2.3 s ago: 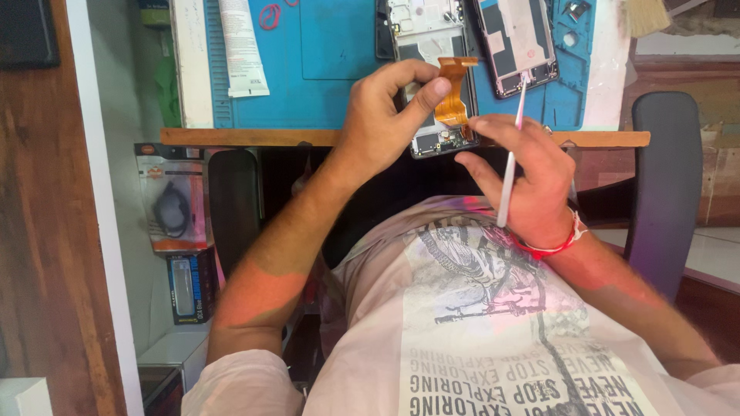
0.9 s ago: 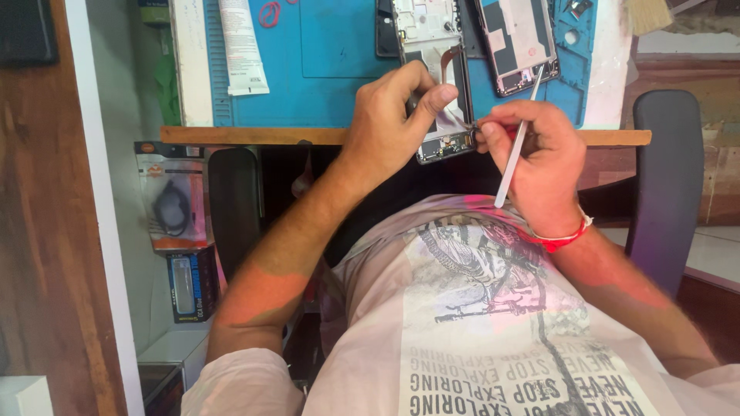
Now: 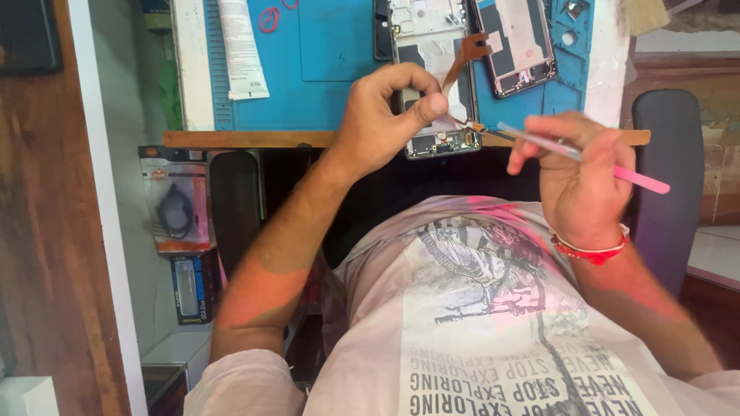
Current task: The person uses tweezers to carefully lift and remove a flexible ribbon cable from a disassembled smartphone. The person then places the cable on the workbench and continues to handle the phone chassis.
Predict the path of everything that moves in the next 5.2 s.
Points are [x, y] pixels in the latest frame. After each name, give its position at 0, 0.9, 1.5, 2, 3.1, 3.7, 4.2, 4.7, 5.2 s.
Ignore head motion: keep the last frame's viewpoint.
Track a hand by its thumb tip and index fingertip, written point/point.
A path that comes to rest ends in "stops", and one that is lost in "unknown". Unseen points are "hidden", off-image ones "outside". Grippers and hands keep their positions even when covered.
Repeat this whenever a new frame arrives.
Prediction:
orange ribbon cable: [454, 76] [460, 106] [459, 100] stops
metal tweezers: [584, 157] [552, 171] [543, 162] [537, 158] [538, 155] [529, 153] [547, 156] [547, 152] [553, 161]
left hand: [447, 102]/[435, 101] [446, 100]/[442, 100] [443, 96]/[438, 98] [442, 95]/[437, 97] [441, 92]/[437, 95] [440, 91]/[439, 98] [437, 91]/[436, 98] [444, 94]/[439, 96] [444, 92]/[438, 95]
right hand: [620, 136]/[537, 130] [535, 151]/[506, 154] [538, 140]/[503, 150] [532, 136]/[496, 148] [518, 138]/[499, 144] [511, 139]/[489, 151] [528, 134]/[501, 145] [524, 130]/[502, 139] [521, 152]/[505, 142]

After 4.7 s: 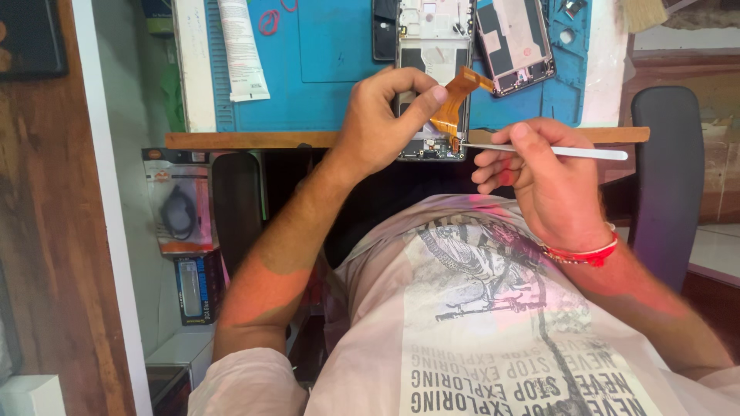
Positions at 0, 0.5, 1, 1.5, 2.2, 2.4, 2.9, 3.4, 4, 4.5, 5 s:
open smartphone chassis: [435, 64] [436, 65] [434, 67] [434, 66] [424, 65] [437, 72] [420, 94] [419, 98] [420, 103] [419, 108] [420, 112]
orange ribbon cable: [454, 101] [456, 97] [455, 100] [455, 98] [462, 91] [472, 103] [445, 139] [440, 148] stops
metal tweezers: [546, 150] [552, 160] [505, 155] [498, 152] [533, 125] [547, 131] [524, 147] [520, 155] stops
left hand: [443, 94]/[437, 96] [442, 92]/[436, 95] [441, 94]/[438, 97] [439, 90]/[435, 97] [443, 90]/[434, 88] [452, 101]/[419, 59] [431, 83]/[414, 28] [430, 84]/[417, 52] [424, 82]/[412, 71] [424, 82]/[415, 75] [424, 89]/[414, 80]
right hand: [523, 129]/[501, 138] [520, 151]/[503, 141] [462, 163]/[479, 148] [462, 154]/[473, 147] [498, 119]/[509, 101] [502, 122]/[517, 107] [483, 147]/[497, 138] [481, 152]/[494, 144] [475, 154]/[488, 149] stops

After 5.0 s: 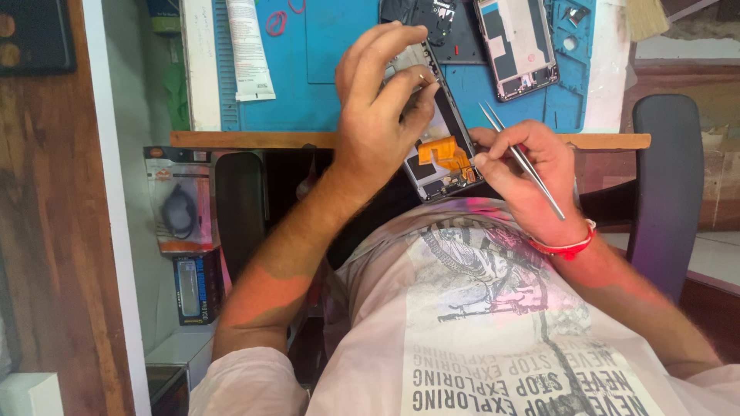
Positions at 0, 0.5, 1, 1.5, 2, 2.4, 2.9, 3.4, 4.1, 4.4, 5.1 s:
open smartphone chassis: [425, 113] [429, 117] [433, 117] [438, 116] [442, 119] [441, 119] [440, 118] [438, 122] [426, 118] stops
orange ribbon cable: [443, 154] [440, 158] [442, 160] [451, 155] [459, 151] [459, 149] [459, 149] [459, 144] [450, 129] stops
metal tweezers: [523, 162] [521, 164] [518, 167] [526, 167] [539, 160] [541, 155] [542, 152] [541, 148] [515, 122] [491, 113] [483, 115]
left hand: [431, 91]/[422, 82] [434, 90]/[427, 82] [439, 93]/[432, 85] [447, 94]/[443, 83] [441, 95]/[435, 89] [438, 95]/[430, 90] [435, 96]/[426, 89] [428, 92]/[422, 81] [416, 88]/[406, 80] stops
right hand: [480, 160]/[492, 153] [478, 165]/[491, 157] [478, 167]/[491, 160] [486, 165]/[500, 157] [494, 161]/[510, 151] [497, 158]/[512, 148] [499, 157]/[514, 144] [497, 153]/[509, 141] [493, 103]/[479, 80] [471, 107]/[469, 91] [467, 119]/[464, 96]

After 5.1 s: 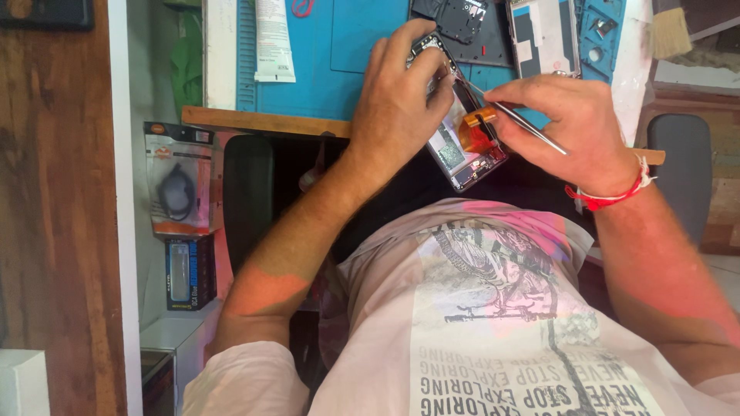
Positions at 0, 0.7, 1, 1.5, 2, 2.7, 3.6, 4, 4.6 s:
orange ribbon cable: [476, 131] [478, 132] [478, 132] [478, 132] [476, 132] [475, 141] [474, 141] [467, 146] [468, 146]
metal tweezers: [516, 117] [516, 122] [514, 127] [527, 111] [527, 103] [550, 70] [548, 101] [545, 101] [567, 101]
left hand: [449, 79]/[438, 72] [450, 81]/[440, 73] [449, 80]/[439, 72] [452, 83]/[440, 74] [452, 82]/[442, 71] [456, 91]/[452, 48] [459, 93]/[470, 75] [460, 101]/[468, 81] [462, 97]/[461, 87]
right hand: [498, 119]/[498, 96] [495, 128]/[492, 104] [492, 131]/[487, 107] [506, 123]/[499, 99] [505, 114]/[500, 90] [514, 78]/[507, 74] [512, 104]/[508, 93] [507, 104]/[505, 92] [547, 88]/[530, 80]

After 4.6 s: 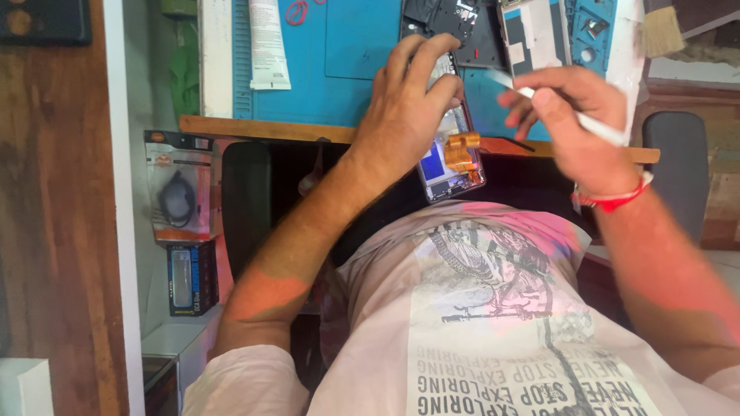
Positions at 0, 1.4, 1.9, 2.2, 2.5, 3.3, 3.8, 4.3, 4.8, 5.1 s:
open smartphone chassis: [444, 122] [440, 129] [453, 130] [457, 131] stops
orange ribbon cable: [460, 151] [472, 147] [478, 151] stops
metal tweezers: [555, 107] [510, 128] [543, 135] [538, 148] [535, 143] [545, 132] [542, 137] [541, 139] [548, 145] [542, 142]
left hand: [453, 104]/[452, 94] [456, 117]/[454, 100] [456, 114]/[461, 97] [458, 115]/[463, 98] [456, 118]/[463, 101] [456, 122]/[464, 102] [458, 119]/[465, 100] [456, 127]/[464, 101] [452, 123]/[463, 99] [458, 121]/[468, 99]
right hand: [535, 95]/[519, 87] [480, 136]/[495, 127] [523, 124]/[521, 100] [527, 142]/[519, 120] [520, 145]/[516, 128] [525, 140]/[520, 124] [527, 146]/[523, 130] [528, 147]/[525, 132] [528, 145]/[523, 135] [528, 143]/[518, 137]

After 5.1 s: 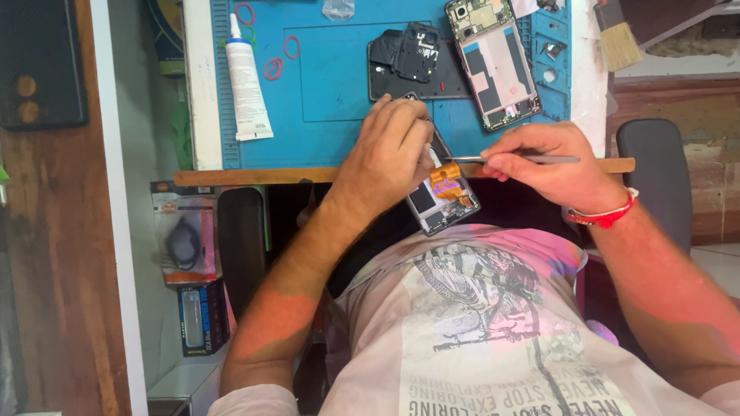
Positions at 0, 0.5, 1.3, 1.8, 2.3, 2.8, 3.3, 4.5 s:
open smartphone chassis: [427, 163] [429, 167] [418, 159] [415, 156] [417, 153] [420, 156] [419, 156] [432, 149]
orange ribbon cable: [446, 181] [445, 180] [454, 167] [455, 162] [456, 158] [456, 168] [458, 172] [472, 186]
metal tweezers: [511, 159] [509, 161] [512, 176] [478, 179] [486, 176] [489, 176] [487, 175] [498, 174]
left hand: [424, 149]/[428, 130] [429, 154]/[439, 120] [430, 155]/[431, 142] [429, 156]/[427, 143] [433, 161]/[433, 142] [434, 158]/[434, 145] [436, 161]/[434, 151] [437, 161]/[435, 151]
right hand: [497, 161]/[488, 156] [496, 161]/[489, 159] [478, 195]/[491, 162] [427, 230]/[461, 173] [439, 212]/[476, 172] [442, 210]/[482, 170] [442, 211]/[480, 172] [449, 205]/[493, 173]

